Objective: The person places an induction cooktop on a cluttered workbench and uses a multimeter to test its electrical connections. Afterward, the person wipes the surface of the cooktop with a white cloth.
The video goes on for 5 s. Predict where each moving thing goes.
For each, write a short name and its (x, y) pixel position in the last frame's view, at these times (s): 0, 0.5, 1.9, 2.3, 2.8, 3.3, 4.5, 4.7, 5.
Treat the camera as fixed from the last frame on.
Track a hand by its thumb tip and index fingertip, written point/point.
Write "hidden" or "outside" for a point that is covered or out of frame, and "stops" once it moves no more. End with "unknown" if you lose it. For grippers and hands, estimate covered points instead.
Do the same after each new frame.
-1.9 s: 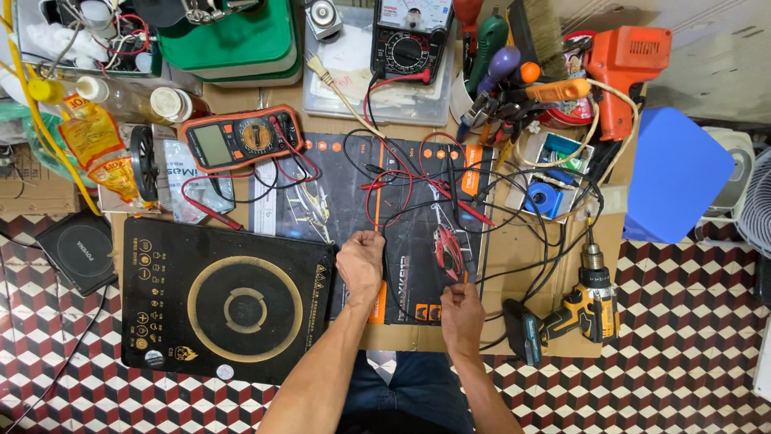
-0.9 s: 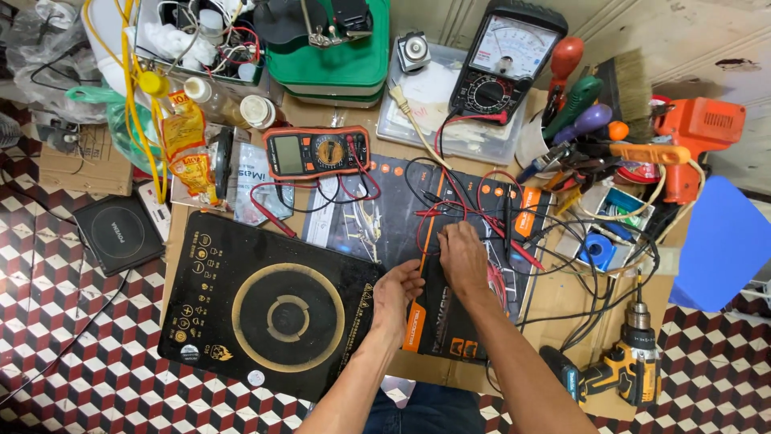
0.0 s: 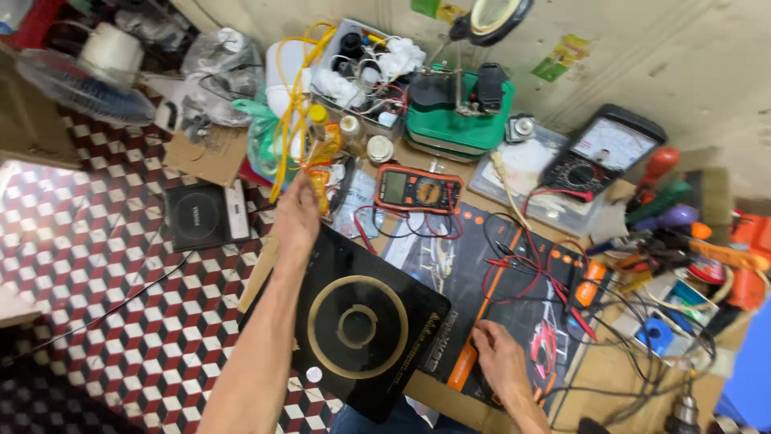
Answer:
black induction cooktop with gold ring: (347, 319) (347, 319) (347, 319) (347, 319) (344, 321) (359, 345) (473, 329) (472, 326) (475, 314)
black power cord: (578, 388) (618, 426) (578, 385) (604, 394) stops
left hand: (307, 190)/(306, 177) (470, 341)/(470, 341) (332, 413)/(329, 390) (253, 361)/(253, 348) (265, 283)/(270, 282) (276, 317)/(283, 316) (393, 290)/(387, 285) (398, 295)/(385, 282) (345, 285)/(351, 272)
right hand: (477, 329)/(479, 322) outside (593, 410)/(593, 416) (450, 364)/(448, 363) (404, 358)/(413, 345) (430, 357)/(434, 356) (543, 350)/(541, 350) (544, 343)/(537, 337) (532, 339)/(569, 334)

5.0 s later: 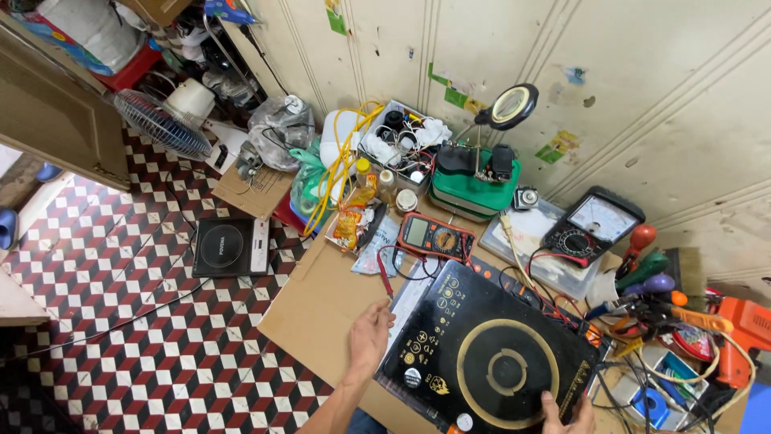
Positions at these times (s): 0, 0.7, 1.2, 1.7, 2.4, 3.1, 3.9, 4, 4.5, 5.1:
black induction cooktop with gold ring: (492, 362) (510, 360) stops
crumpled white cloth: hidden (381, 219) (386, 218) (382, 213) (434, 251) (423, 258) (532, 372) (590, 383) (631, 361) (573, 319)
left hand: (385, 310)/(388, 302) (373, 223)/(367, 213) (383, 231)/(384, 216) (372, 210)/(378, 212) (422, 241)/(428, 242) (418, 263)/(421, 247) (423, 275)/(421, 254) (442, 327)/(434, 293) (450, 368)/(444, 315) (445, 366)/(436, 313)
right hand: (546, 390)/(580, 390) (447, 356)/(472, 339) (449, 339)/(474, 325) (446, 340)/(472, 329) (438, 255)/(441, 252) (428, 263)/(429, 256) (537, 375)/(540, 374) (591, 390)/(600, 390) (627, 364)/(634, 356) (565, 328)/(573, 319)

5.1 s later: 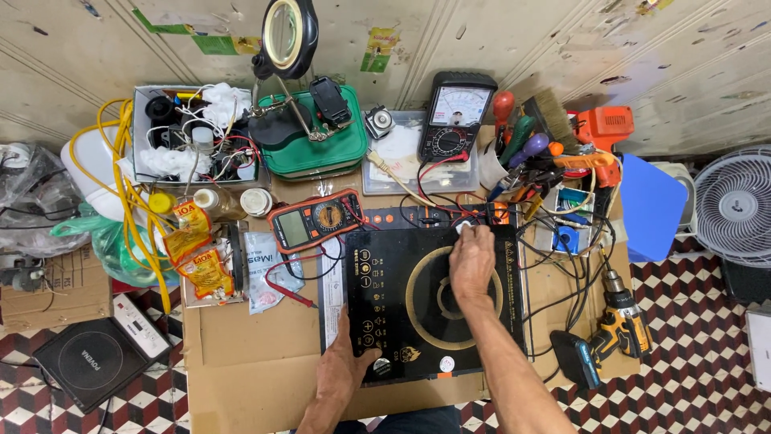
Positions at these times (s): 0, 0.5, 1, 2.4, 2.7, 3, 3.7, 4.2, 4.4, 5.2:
crumpled white cloth: (465, 225) (363, 234) (406, 247) (510, 355) (454, 373) (379, 373) (340, 274) (475, 349) stops
round silver and black sticker: (382, 366) (382, 366) (382, 366) (382, 366) (382, 366) (382, 366) (382, 366) (382, 366) (382, 366) (342, 362)
left hand: (377, 354)/(340, 305) (375, 357)/(334, 307) (378, 358)/(341, 304) (377, 352)/(349, 301) (361, 336)/(337, 316) (323, 336)/(331, 330) (315, 349)/(333, 343) (358, 392)/(364, 373) (358, 376)/(374, 362) (373, 379)/(369, 373)
right hand: (462, 239)/(465, 225) (368, 249)/(362, 231) (409, 270)/(396, 248) (508, 375)/(511, 352) (439, 392)/(452, 368) (368, 406)/(373, 374) (356, 300)/(336, 276) (479, 369)/(477, 348) (473, 369)/(475, 347) (469, 369)/(474, 347)

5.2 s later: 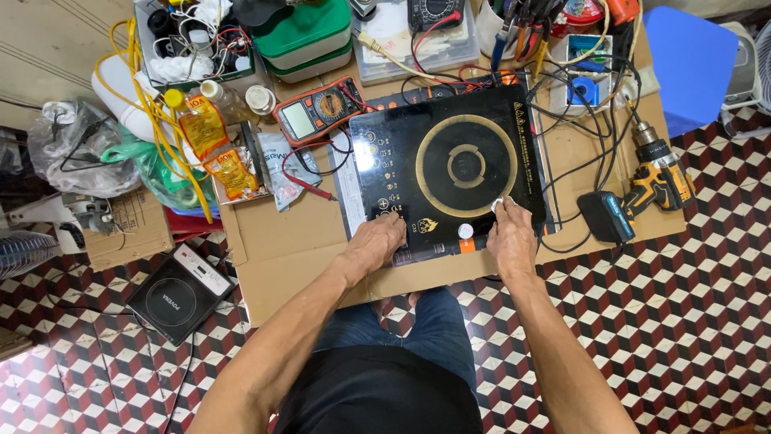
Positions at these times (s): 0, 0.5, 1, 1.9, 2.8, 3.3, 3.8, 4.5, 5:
crumpled white cloth: (499, 205) (492, 203) (493, 194) (502, 206) (506, 205) (500, 205) (500, 205) (503, 204) (524, 215)
round silver and black sticker: (370, 234) (348, 230) hidden hidden hidden hidden hidden hidden hidden
round white sticker: (465, 230) (465, 230) (465, 230) (465, 230) (470, 231) (412, 206) hidden hidden hidden
left hand: (401, 240)/(397, 234) (339, 234)/(334, 231) (223, 181)/(219, 181) (289, 185)/(282, 179) (470, 230)/(462, 233) (408, 212)/(404, 213) (226, 171)/(229, 174) (236, 164)/(229, 158) (295, 208)/(284, 195)
right hand: (496, 223)/(498, 201) (488, 221)/(490, 202) (490, 213)/(495, 194) (504, 221)/(503, 203) (508, 222)/(507, 204) (503, 222)/(502, 203) (500, 219)/(502, 204) (502, 217)/(506, 204) (501, 229)/(514, 210)

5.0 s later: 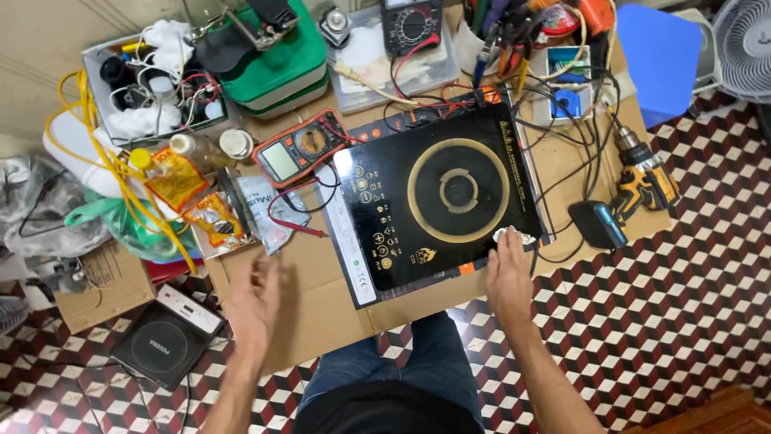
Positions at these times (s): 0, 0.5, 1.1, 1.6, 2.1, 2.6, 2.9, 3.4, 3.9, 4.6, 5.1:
crumpled white cloth: (512, 236) (442, 259) (525, 208) (507, 139) (511, 174) (440, 155) (433, 149) (439, 127) (439, 146) (492, 159) (474, 184)
left hand: (277, 266)/(263, 252) (360, 266)/(356, 260) (361, 265)/(356, 258) (361, 268)/(357, 261) stops
right hand: (491, 253)/(501, 232) (424, 282)/(430, 259) (506, 223)/(520, 204) (494, 159)/(503, 136) (500, 194)/(509, 169) (430, 186)/(430, 161) (413, 173)/(423, 153) (420, 150)/(429, 125) (429, 171)/(430, 147) (480, 178)/(482, 158) (467, 203)/(465, 184)

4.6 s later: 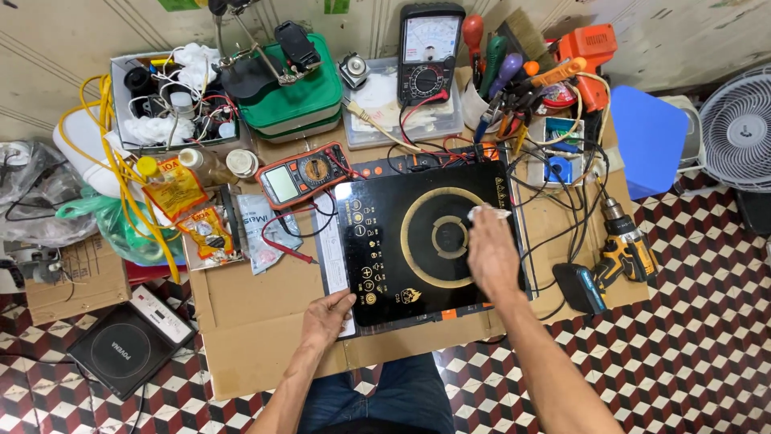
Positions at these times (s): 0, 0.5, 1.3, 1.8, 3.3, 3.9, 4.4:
crumpled white cloth: (488, 213) (468, 234) (447, 281) (485, 274) (356, 182) (458, 174) (434, 289)
left hand: (353, 299)/(350, 294) (350, 297)/(349, 291) (348, 295)/(346, 290) (345, 295)/(345, 290) (345, 305)/(345, 300) (344, 308)/(340, 301) (337, 303)/(337, 295)
right hand: (475, 230)/(479, 211) (459, 251)/(460, 233) (425, 306)/(435, 278) (470, 294)/(477, 273) (351, 207)/(351, 181) (445, 197)/(448, 174) (419, 316)/(425, 288)

